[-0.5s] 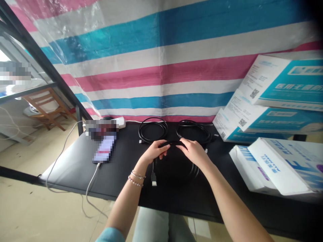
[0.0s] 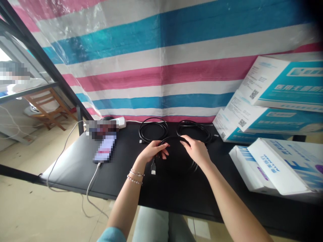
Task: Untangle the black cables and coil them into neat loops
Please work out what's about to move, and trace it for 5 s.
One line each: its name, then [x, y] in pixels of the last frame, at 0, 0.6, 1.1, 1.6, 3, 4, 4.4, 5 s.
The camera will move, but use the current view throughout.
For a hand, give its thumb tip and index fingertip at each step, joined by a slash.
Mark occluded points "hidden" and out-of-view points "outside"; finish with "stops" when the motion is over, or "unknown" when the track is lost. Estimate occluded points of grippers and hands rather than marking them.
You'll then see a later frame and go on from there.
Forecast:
black cable: [175, 156] [177, 154] [177, 154] [178, 154] [177, 154] [177, 155] [177, 146] [179, 142]
left hand: [169, 144]/[170, 147] [168, 143]/[168, 146] [168, 143]/[169, 143] [170, 146]/[168, 144] [164, 146]/[166, 145] [167, 141]/[169, 142] [168, 143]/[169, 145] [168, 141]/[168, 140]
right hand: [182, 141]/[179, 138] [185, 140]/[182, 136] [184, 141]/[181, 137] [186, 140]/[182, 137] [183, 143]/[180, 138] [182, 143]/[180, 146] [185, 135]/[184, 140] unknown

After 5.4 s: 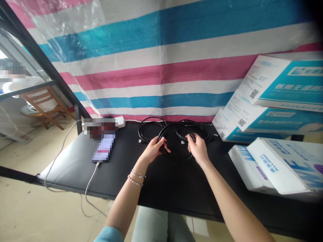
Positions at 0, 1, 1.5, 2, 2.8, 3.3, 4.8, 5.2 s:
black cable: [177, 142] [164, 136] [159, 133] [154, 128] stops
left hand: [165, 137]/[165, 141] [154, 131]/[153, 136] [149, 132]/[149, 137] [146, 131]/[142, 132] [141, 135]/[137, 132] [145, 136]/[143, 130] [151, 139]/[156, 136] [152, 139]/[156, 136]

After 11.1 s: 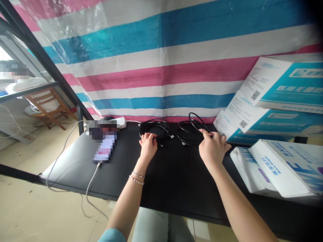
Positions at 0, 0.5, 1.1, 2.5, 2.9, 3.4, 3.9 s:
black cable: [198, 130] [200, 130] [193, 130] stops
left hand: [154, 140]/[157, 137] [154, 140]/[157, 137] [154, 140]/[157, 136] [157, 138]/[156, 133] [158, 139]/[161, 136] [160, 141]/[166, 139] [165, 147]/[176, 145]
right hand: [206, 139]/[201, 131] [201, 134]/[201, 137] [195, 135]/[197, 143] [193, 136]/[196, 141] [194, 135]/[197, 133] [180, 141]/[181, 132] [193, 137]/[196, 136]

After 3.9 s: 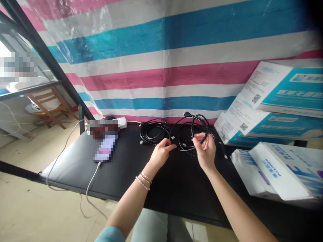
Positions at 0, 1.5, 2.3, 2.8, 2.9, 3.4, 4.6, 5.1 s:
black cable: [194, 132] [187, 132] [179, 129] [180, 129] [180, 129] [179, 128] [174, 128] [170, 140]
left hand: [166, 148]/[176, 146] [174, 147]/[179, 145] [161, 139]/[166, 136] [161, 140]/[166, 136] [162, 141]/[167, 137] [160, 139]/[164, 136] [163, 142]/[169, 140] [175, 148]/[178, 146]
right hand: [194, 138]/[197, 137] [185, 149]/[200, 123] [185, 144]/[186, 137] [200, 136]/[206, 127] [194, 138]/[198, 129] [202, 141]/[200, 141] [192, 140]/[191, 143] [190, 146]/[186, 145]

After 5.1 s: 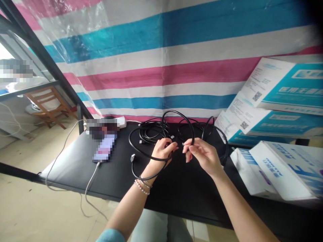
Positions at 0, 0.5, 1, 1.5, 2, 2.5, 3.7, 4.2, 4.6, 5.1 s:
black cable: [169, 140] [165, 143] [165, 144] [159, 143] [159, 142] [157, 140] [164, 138] [159, 145] [155, 151] [152, 156]
left hand: [174, 148]/[177, 145] [175, 154]/[178, 152] [176, 150]/[179, 151] [169, 146]/[174, 146] [164, 142]/[167, 141] [163, 141]/[166, 141] [166, 144]/[169, 142] [171, 147]/[171, 146] [173, 150]/[173, 151] [173, 150]/[170, 152]
right hand: [189, 146]/[185, 145] [184, 150]/[178, 151] [192, 144]/[183, 142] [203, 136]/[209, 126] [210, 135]/[216, 127] [217, 138]/[213, 131] [213, 132]/[206, 128] [187, 149]/[178, 144] [169, 162]/[161, 158] [164, 168]/[161, 163]

